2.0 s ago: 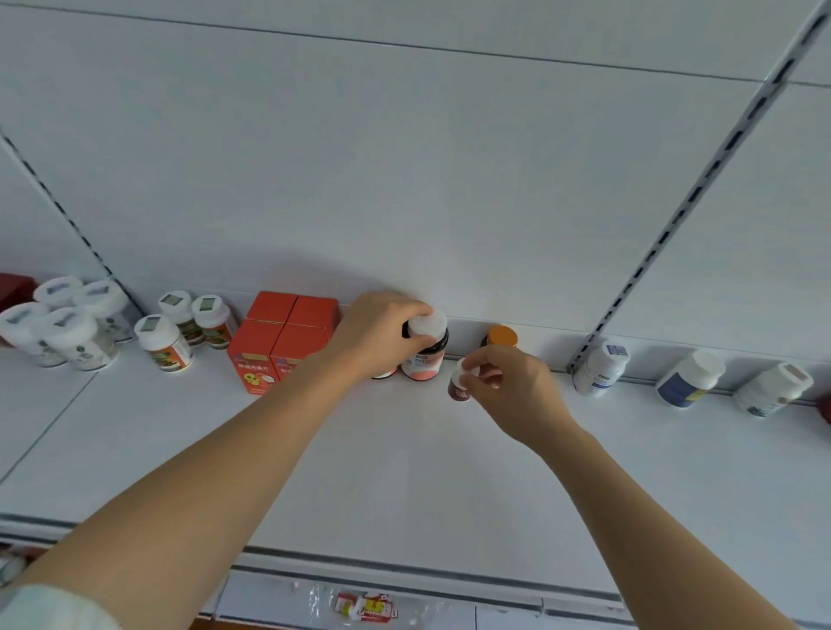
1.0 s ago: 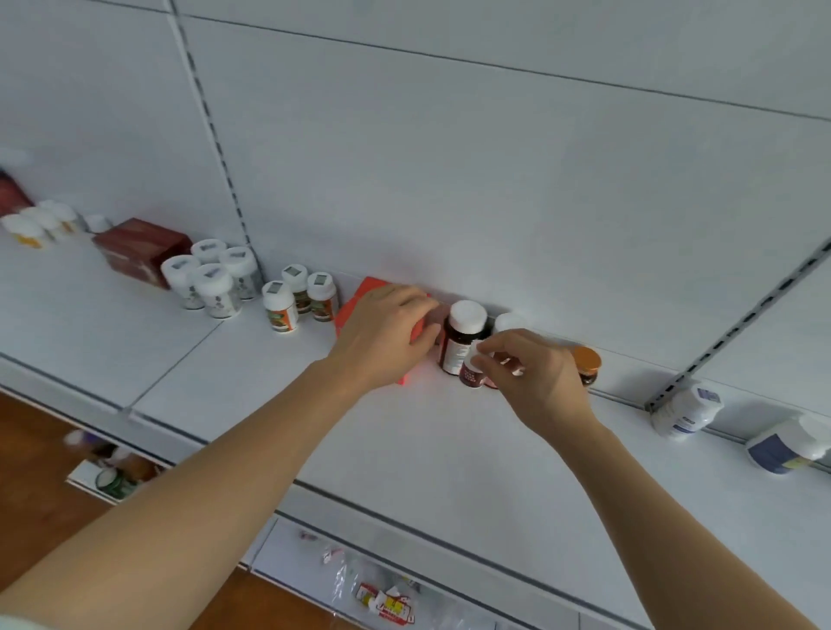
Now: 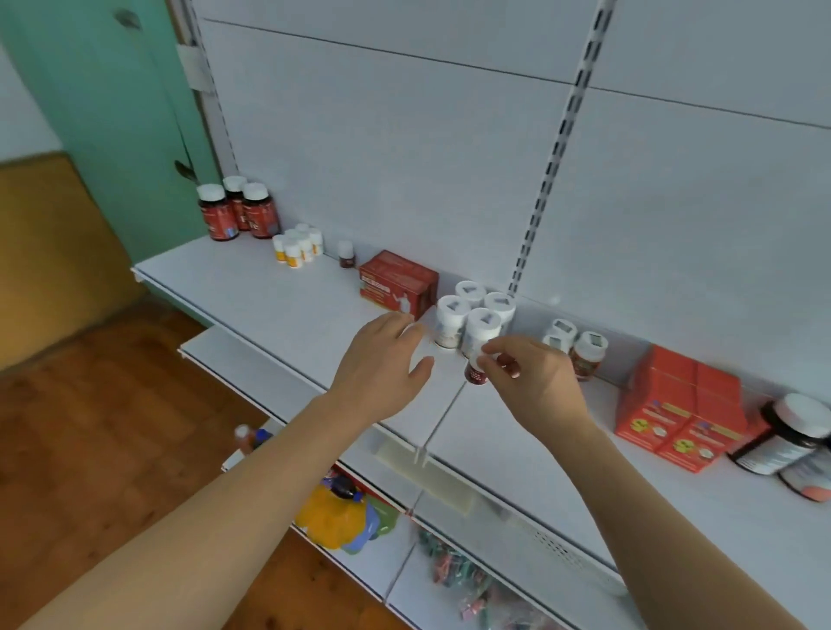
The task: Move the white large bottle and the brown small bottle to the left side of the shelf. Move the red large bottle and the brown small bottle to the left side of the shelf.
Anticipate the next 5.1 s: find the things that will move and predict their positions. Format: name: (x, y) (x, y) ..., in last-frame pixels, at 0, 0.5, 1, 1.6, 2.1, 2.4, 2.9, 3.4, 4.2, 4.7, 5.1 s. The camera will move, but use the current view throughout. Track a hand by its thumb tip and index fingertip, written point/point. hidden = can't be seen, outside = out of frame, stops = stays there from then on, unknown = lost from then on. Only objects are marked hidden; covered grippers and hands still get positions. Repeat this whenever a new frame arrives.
small brown bottle with white cap: (476, 368) (346, 277) (314, 246) (331, 243) (335, 242) (332, 241) (328, 238) hidden hidden hidden hidden
left hand: (426, 358)/(417, 329) (315, 282)/(310, 258) (296, 253)/(298, 242) (322, 244)/(326, 238) (316, 242)/(322, 239) (324, 239)/(333, 234) (412, 292)/(432, 270) (694, 536)/(728, 484) outside outside outside
right hand: (485, 361)/(487, 353) (363, 283)/(359, 275) (340, 260)/(334, 259) (355, 258)/(353, 262) (363, 263)/(360, 262) (358, 254)/(364, 255) (429, 340)/(463, 327) outside unknown

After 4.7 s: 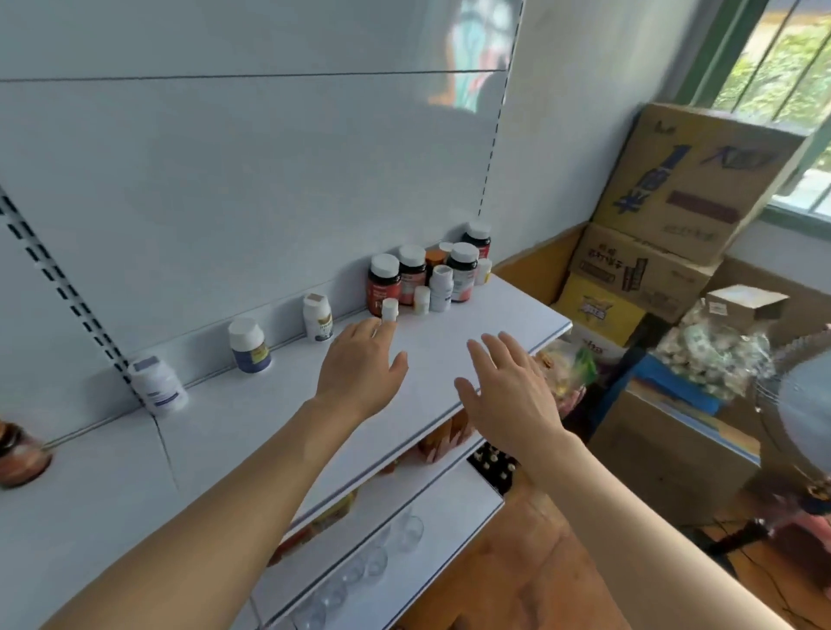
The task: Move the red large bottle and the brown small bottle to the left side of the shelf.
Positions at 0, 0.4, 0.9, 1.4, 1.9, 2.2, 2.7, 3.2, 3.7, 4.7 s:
small brown bottle with white cap: (390, 310) (390, 310) (392, 309) (389, 313) (373, 308) (375, 307) (376, 320) (392, 335) (321, 417) outside
large red Fe bottle with white cap: (383, 284) (383, 284) (383, 284) (383, 287) (388, 276) (390, 287) (395, 298) (403, 313) (333, 373) outside
left hand: (401, 350)/(390, 321) (396, 303)/(384, 291) (397, 303)/(386, 303) (390, 305)/(385, 302) (374, 294)/(366, 292) (378, 282)/(369, 291) (365, 304)/(374, 296) (397, 316)/(388, 316) (320, 402)/(315, 387) outside
right hand: (458, 373)/(471, 333) (433, 302)/(433, 280) (411, 269)/(396, 258) (399, 271)/(396, 266) (396, 253)/(382, 234) (391, 257)/(381, 245) (393, 265)/(378, 249) (404, 279)/(386, 265) (323, 347)/(300, 324) outside

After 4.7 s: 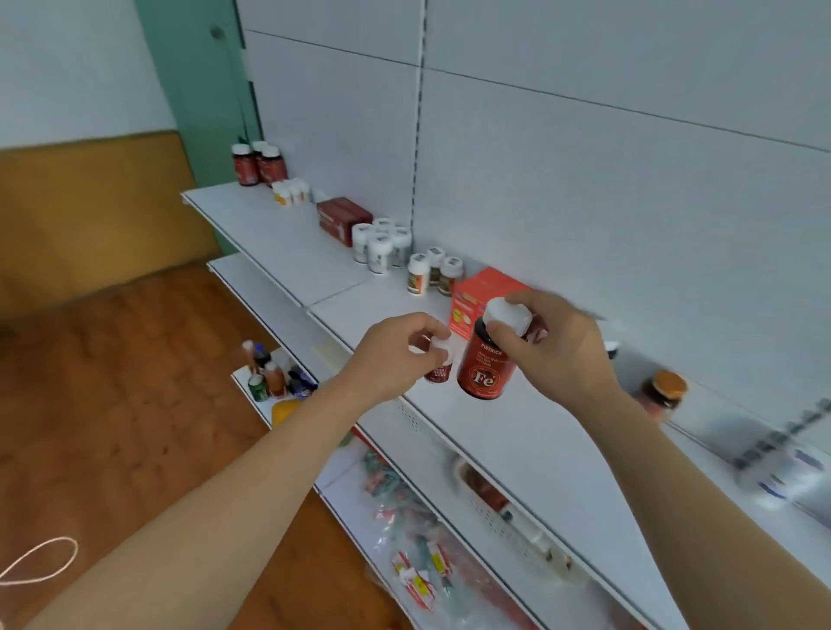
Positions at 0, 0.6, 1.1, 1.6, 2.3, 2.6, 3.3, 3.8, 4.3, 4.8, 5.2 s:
small brown bottle with white cap: (439, 362) (300, 256) (250, 213) (261, 186) (296, 197) (304, 202) (306, 201) (301, 197) stops
large red Fe bottle with white cap: (491, 351) (324, 238) (271, 190) (263, 166) (265, 168) (270, 166) (269, 163) (234, 133) (208, 132) (217, 141) (218, 143)
left hand: (444, 354)/(449, 339) (305, 251)/(310, 240) (252, 208)/(258, 201) (262, 183)/(269, 177) (299, 192)/(302, 197) (303, 199)/(311, 199) (305, 201)/(313, 197) (267, 160)/(274, 156) (218, 140)/(224, 137) (222, 147)/(231, 139) (225, 148)/(234, 142)
right hand: (491, 324)/(504, 303) (335, 227)/(352, 212) (280, 185)/(295, 175) (280, 170)/(290, 160) (286, 182)/(299, 174) (290, 183)/(304, 175) (292, 181)/(305, 172) (263, 149)/(273, 143) (235, 147)/(247, 141) (244, 157)/(254, 152) (246, 162)/(253, 157)

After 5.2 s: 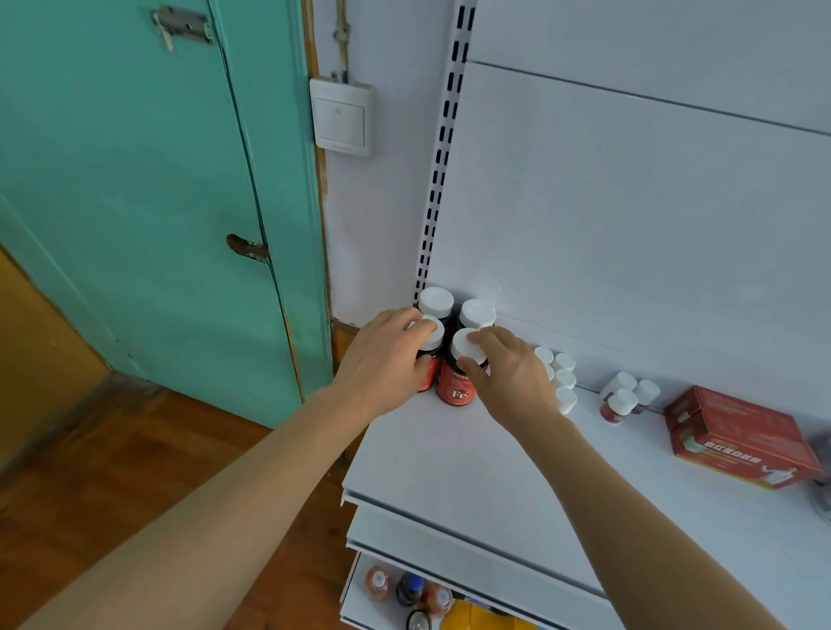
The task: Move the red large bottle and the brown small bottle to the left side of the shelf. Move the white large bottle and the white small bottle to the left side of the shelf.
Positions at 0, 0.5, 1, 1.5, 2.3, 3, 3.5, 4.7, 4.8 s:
large red Fe bottle with white cap: (461, 369) (488, 386) (520, 405) hidden hidden hidden hidden hidden hidden
left hand: (422, 352)/(428, 326) (481, 361)/(481, 339) outside outside outside outside outside outside outside
right hand: (467, 363)/(474, 344) (529, 385)/(548, 354) outside outside unknown

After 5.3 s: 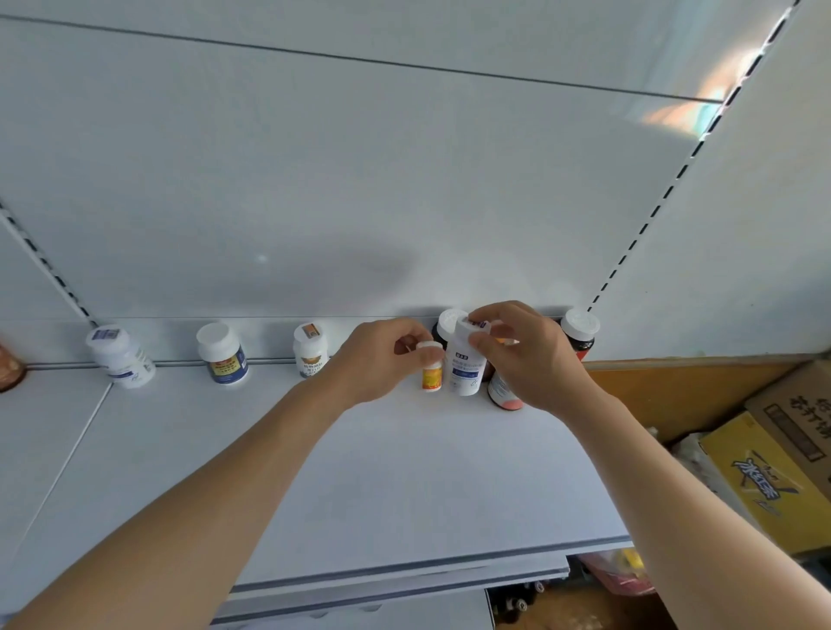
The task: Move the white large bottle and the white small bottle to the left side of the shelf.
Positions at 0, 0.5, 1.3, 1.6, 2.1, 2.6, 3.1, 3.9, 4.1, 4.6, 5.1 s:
large white bottle with blue label: (467, 357) (439, 366) (263, 435) (82, 488) (9, 450) (139, 357) (157, 357) (164, 357) (166, 357) (166, 357) hidden
small white bottle with yellow label: (431, 368) (401, 376) (207, 472) outside outside outside (25, 388) outside outside outside hidden
left hand: (440, 348)/(434, 351) (403, 350)/(408, 345) (208, 440)/(215, 425) outside/(8, 492) outside (19, 379)/(32, 369) (50, 368)/(63, 359) outside outside outside outside
right hand: (477, 333)/(472, 321) (446, 344)/(443, 323) (263, 415)/(248, 392) (68, 463)/(56, 437) outside (142, 349)/(138, 333) (166, 355)/(152, 342) (31, 377)/(41, 336) outside outside outside

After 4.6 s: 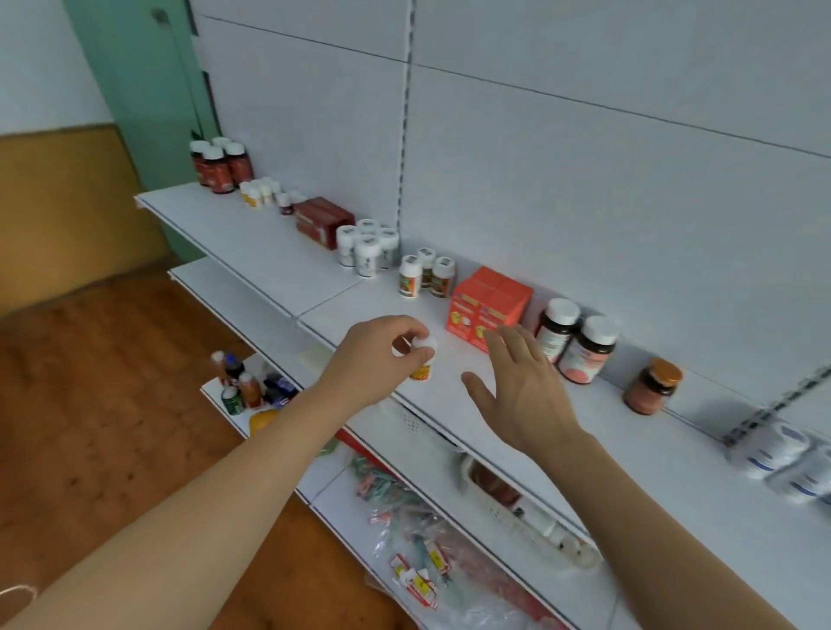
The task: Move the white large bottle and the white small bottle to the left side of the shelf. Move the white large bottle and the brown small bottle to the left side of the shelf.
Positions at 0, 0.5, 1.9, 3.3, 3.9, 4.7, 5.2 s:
small white bottle with yellow label: (421, 360) (300, 267) (204, 171) hidden (199, 166) hidden hidden
left hand: (428, 351)/(426, 338) (317, 271)/(317, 263) (222, 190)/(229, 185) (231, 184)/(237, 177) (259, 203)/(287, 195) (479, 391)/(539, 377) outside
right hand: (469, 371)/(493, 332) (349, 290)/(373, 262) (239, 196)/(263, 185) (235, 194)/(262, 188) (249, 215)/(294, 224) (453, 430)/(533, 474) outside

